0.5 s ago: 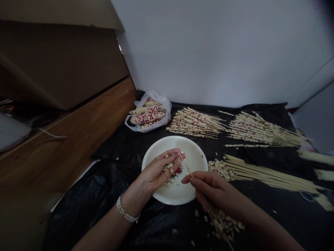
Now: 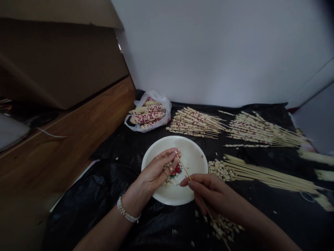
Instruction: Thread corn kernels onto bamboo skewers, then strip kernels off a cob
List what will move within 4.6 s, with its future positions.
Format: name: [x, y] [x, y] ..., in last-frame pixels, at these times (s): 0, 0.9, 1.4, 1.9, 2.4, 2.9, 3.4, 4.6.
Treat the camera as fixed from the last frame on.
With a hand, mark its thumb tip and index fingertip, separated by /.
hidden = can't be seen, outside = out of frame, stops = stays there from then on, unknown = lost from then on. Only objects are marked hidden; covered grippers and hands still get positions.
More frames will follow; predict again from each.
left hand: [176, 155]/[176, 150] [174, 153]/[174, 150] [176, 154]/[176, 152] [180, 159]/[182, 158] [175, 158]/[178, 151] [174, 153]/[175, 148] stops

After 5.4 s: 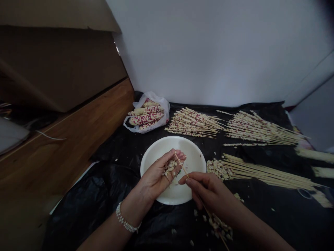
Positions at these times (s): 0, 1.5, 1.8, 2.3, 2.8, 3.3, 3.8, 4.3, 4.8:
left hand: [176, 152]/[177, 151] [169, 155]/[170, 145] [171, 154]/[171, 144] [174, 159]/[175, 146] [173, 155]/[173, 147] [170, 153]/[172, 148] [172, 154]/[173, 149] [173, 155]/[174, 150] [173, 152]/[175, 151]
right hand: [184, 179]/[184, 195] [184, 177]/[179, 186] [183, 178]/[178, 189] [184, 179]/[178, 187] [183, 178]/[178, 187] [183, 179]/[180, 192] [182, 179]/[183, 195] [183, 179]/[177, 189] [183, 179]/[177, 189]

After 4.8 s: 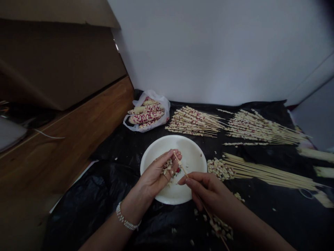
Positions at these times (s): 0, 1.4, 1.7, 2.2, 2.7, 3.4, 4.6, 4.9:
left hand: [173, 151]/[176, 151] [173, 158]/[176, 148] [174, 155]/[176, 148] [173, 153]/[174, 147] [171, 152]/[173, 148] [173, 153]/[174, 148] [177, 157]/[178, 149] [172, 155]/[176, 148]
right hand: [184, 178]/[178, 188] [187, 174]/[180, 182] [185, 176]/[179, 185] [183, 179]/[184, 195] [182, 180]/[183, 196] [183, 180]/[181, 195] [187, 177]/[183, 189] [184, 179]/[184, 195]

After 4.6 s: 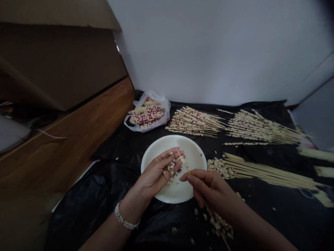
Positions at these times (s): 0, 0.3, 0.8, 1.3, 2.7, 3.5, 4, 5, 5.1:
handful of corn kernels: [170, 166] [169, 163] [169, 165] [169, 167] [168, 167] [166, 164] stops
left hand: [177, 157]/[178, 149] [172, 154]/[176, 147] [172, 153]/[176, 147] [173, 155]/[177, 149] [175, 161]/[177, 151] [171, 152]/[173, 147] [172, 155]/[173, 146] [172, 153]/[174, 144] [173, 156]/[174, 144]
right hand: [187, 176]/[183, 188] [184, 178]/[184, 194] [182, 179]/[185, 196] [182, 179]/[182, 193] [186, 175]/[179, 181] [184, 176]/[178, 185] [184, 176]/[180, 188] [183, 177]/[182, 191] [183, 177]/[181, 191]

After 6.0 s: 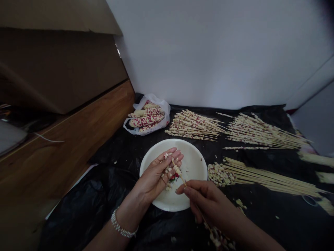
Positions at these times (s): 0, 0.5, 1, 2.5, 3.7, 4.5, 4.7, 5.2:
left hand: [174, 157]/[174, 147] [172, 157]/[171, 146] [171, 158]/[170, 148] [172, 159]/[176, 152] [171, 160]/[172, 152] stops
right hand: [182, 186]/[175, 195] [181, 187]/[174, 196] [181, 186]/[175, 195] [183, 184]/[177, 192] [183, 187]/[177, 196] [182, 187]/[179, 202] [183, 187]/[178, 199] [182, 187]/[183, 206]

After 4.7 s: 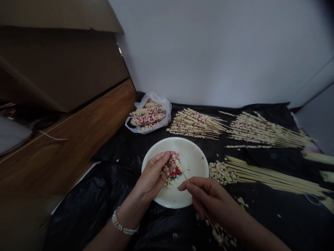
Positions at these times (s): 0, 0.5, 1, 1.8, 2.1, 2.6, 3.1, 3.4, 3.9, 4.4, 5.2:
left hand: [171, 153]/[174, 153] [173, 158]/[173, 152] [177, 161]/[177, 155] [174, 160]/[175, 150] [169, 153]/[175, 150] [171, 157]/[174, 151] [172, 157]/[175, 151] [172, 157]/[174, 151] [173, 157]/[173, 152] [171, 153]/[177, 151] [174, 154]/[178, 152]
right hand: [184, 183]/[179, 196] [184, 184]/[185, 202] [183, 184]/[187, 204] [186, 181]/[179, 188] [185, 182]/[178, 189] [183, 184]/[186, 203] [184, 184]/[183, 200] [183, 184]/[181, 200] [183, 184]/[181, 200] [184, 184]/[184, 202] [188, 178]/[190, 204]

